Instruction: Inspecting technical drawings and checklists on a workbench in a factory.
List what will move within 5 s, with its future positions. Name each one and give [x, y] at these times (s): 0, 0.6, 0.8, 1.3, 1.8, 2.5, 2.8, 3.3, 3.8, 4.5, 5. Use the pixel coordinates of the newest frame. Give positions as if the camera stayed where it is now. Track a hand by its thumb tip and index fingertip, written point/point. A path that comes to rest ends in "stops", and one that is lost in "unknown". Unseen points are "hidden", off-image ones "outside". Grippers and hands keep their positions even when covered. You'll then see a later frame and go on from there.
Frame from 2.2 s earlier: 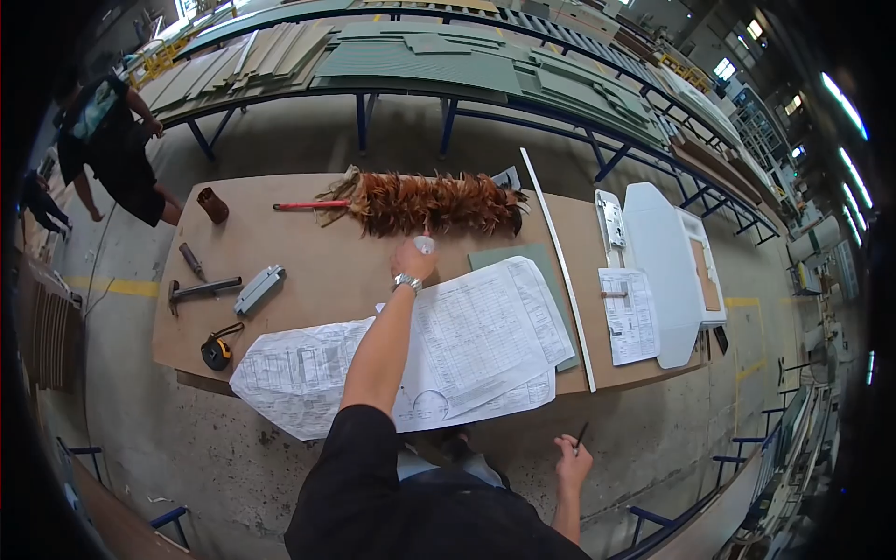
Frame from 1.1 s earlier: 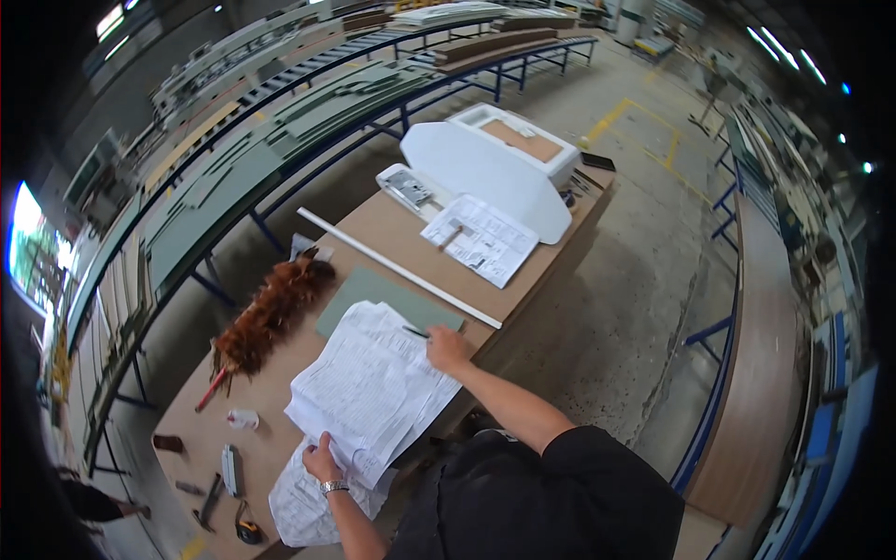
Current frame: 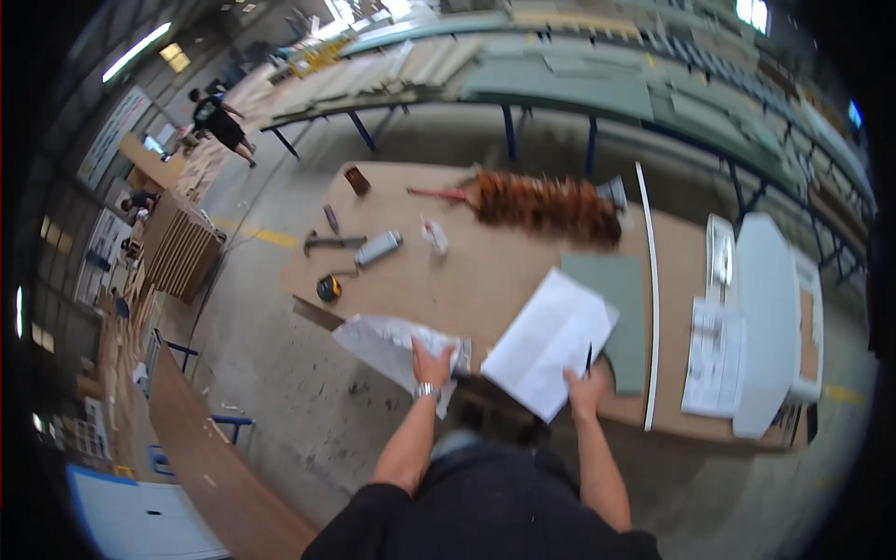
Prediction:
large crumpled technical drawing: [396, 350] [413, 354] [418, 357] [440, 323] [535, 354] [511, 267] [431, 287] [471, 375] [495, 245] [575, 317] [557, 309]
stack of white printed sheets: [550, 343] [547, 333] [573, 330] [579, 330] [579, 330] [579, 330] [579, 330] [579, 330] [579, 330] hidden hidden
black pen: [588, 360] [598, 348] [620, 353] [610, 347] [647, 344] [601, 303] [510, 292] [532, 285] [661, 349] [702, 457] [655, 367]
left hand: [452, 347]/[410, 336] [486, 358]/[462, 346] [489, 346]/[483, 344] [511, 288]/[504, 293] [504, 291]/[496, 230] [480, 272]/[490, 255] [390, 309]/[395, 287] [367, 380]/[374, 359] [443, 290]/[445, 278] [577, 379]/[583, 344] [568, 364]/[570, 334]
right hand: [567, 371]/[575, 363] [577, 354]/[582, 350] [600, 354]/[606, 348] [587, 353]/[602, 344] [610, 360]/[609, 347] [578, 310]/[587, 293] [491, 314]/[496, 311] [514, 312]/[516, 312] [640, 349]/[636, 340] [693, 450]/[693, 445] [664, 378]/[673, 375]

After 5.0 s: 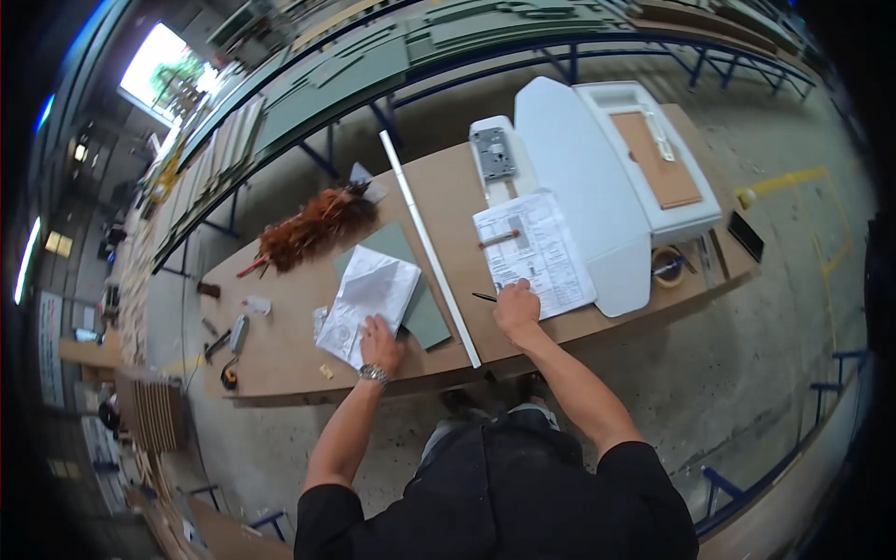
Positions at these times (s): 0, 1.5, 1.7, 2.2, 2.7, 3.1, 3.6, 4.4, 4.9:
large crumpled technical drawing: [368, 301] [424, 246] [478, 248] [512, 256] [512, 256] [512, 256] [512, 256] hidden hidden
printed checklist sheet: [532, 255] [539, 216] [533, 234] [517, 258] stops
black pen: [486, 297] [542, 275] [486, 263] [484, 313] [470, 350] [469, 339] [466, 339] [528, 372] [522, 420]
blue utility knife: [669, 266] [669, 266] [669, 266] [669, 266] [661, 265] [600, 280] [564, 253] [570, 262] [570, 262]
black smartphone: [746, 237] [746, 237] [746, 237] [746, 237] [746, 237] [746, 237] [746, 237] [732, 232] [729, 299]
left hand: [395, 342]/[378, 318] [449, 285]/[452, 256] [526, 306]/[533, 287] [501, 310]/[508, 313] [465, 320]/[474, 326] [478, 326]/[485, 331] [472, 323]/[478, 327] [539, 370]/[537, 375] [531, 420]/[526, 427]
right hand: [502, 302]/[513, 293] [548, 275]/[552, 259] [506, 269]/[510, 253] [504, 339]/[506, 334] [664, 276]/[663, 266] [594, 298]/[599, 289] [572, 278]/[582, 262] [736, 251]/[741, 229] [727, 314]/[720, 307]

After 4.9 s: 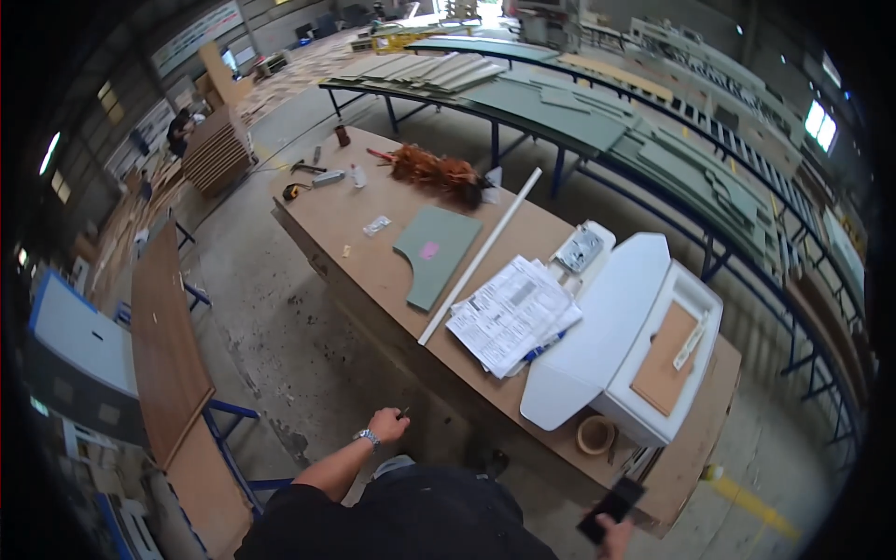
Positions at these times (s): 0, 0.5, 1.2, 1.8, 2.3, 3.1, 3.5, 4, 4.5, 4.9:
black pen: [403, 413] [360, 433] [300, 457] [248, 400] [218, 358] [216, 293] [225, 258] [273, 207] hidden hidden
black and yellow tape measure: [291, 192] [291, 192] [291, 192] [291, 192] [291, 192] [291, 192] [291, 192] [291, 192] [303, 197] [295, 257]
black pouch with buckle strap: hidden hidden hidden hidden hidden hidden hidden [221, 258] [211, 290] [228, 348]
left hand: [407, 419]/[401, 420] [399, 484]/[405, 482] [308, 461]/[315, 465] [254, 429]/[259, 433] [216, 365]/[222, 367] [213, 299]/[216, 302] [224, 262]/[229, 263] [269, 212]/[275, 211] [311, 208]/[315, 195] [305, 265]/[315, 259]
right hand: [598, 519]/[601, 511] [505, 522]/[502, 508] [408, 460]/[406, 451] [309, 392]/[319, 387] [293, 353]/[303, 354] [228, 288]/[232, 289] [236, 260]/[241, 264] [246, 248]/[244, 249] [202, 314]/[208, 314] [237, 375]/[245, 383]

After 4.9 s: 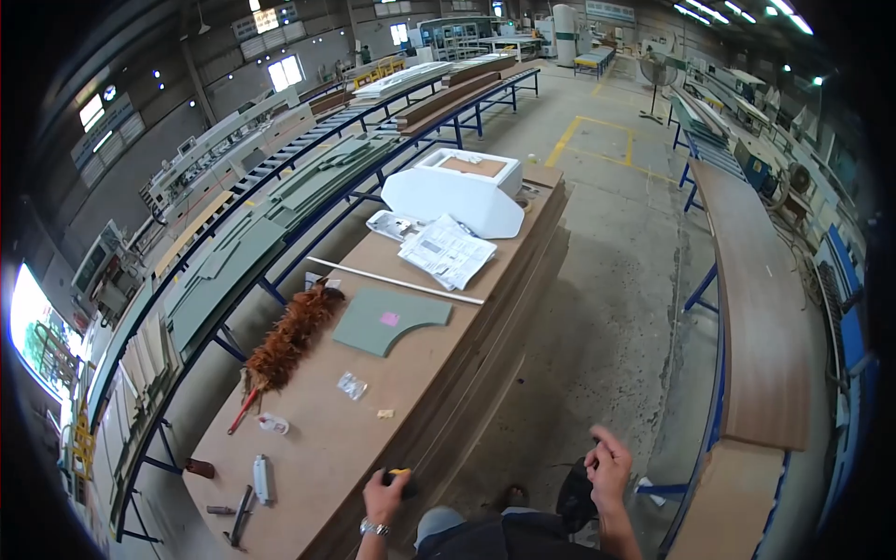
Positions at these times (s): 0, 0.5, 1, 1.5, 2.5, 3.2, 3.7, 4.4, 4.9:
printed checklist sheet: [447, 252] [447, 252] [447, 252] [447, 252] [447, 252] [431, 265] [444, 240] [437, 251] [437, 251]
black pen: hidden hidden [511, 283] [491, 281] [471, 254] hidden hidden hidden hidden
black and yellow tape measure: [399, 482] [629, 327] [634, 245] [613, 191] [608, 188] [604, 190] [587, 183] [455, 207] [452, 220]
black pouch with buckle strap: [577, 497] [594, 383] [606, 284] [608, 228] [600, 228] [599, 229] [584, 223] [585, 232] [605, 245]
left hand: [406, 474]/[392, 474] [634, 323]/[630, 327] [516, 282]/[520, 286] [501, 283]/[503, 283] [490, 260]/[485, 260] [464, 274]/[448, 265] [483, 233]/[468, 235] [447, 210]/[443, 227] [462, 236]/[433, 234]
right hand: [604, 443]/[605, 425] [622, 346]/[621, 362] [647, 254]/[637, 262] [622, 198]/[615, 207] [616, 189]/[609, 199] [616, 191]/[608, 201] [598, 189]/[593, 199] [593, 207]/[591, 213] [621, 211]/[619, 216]

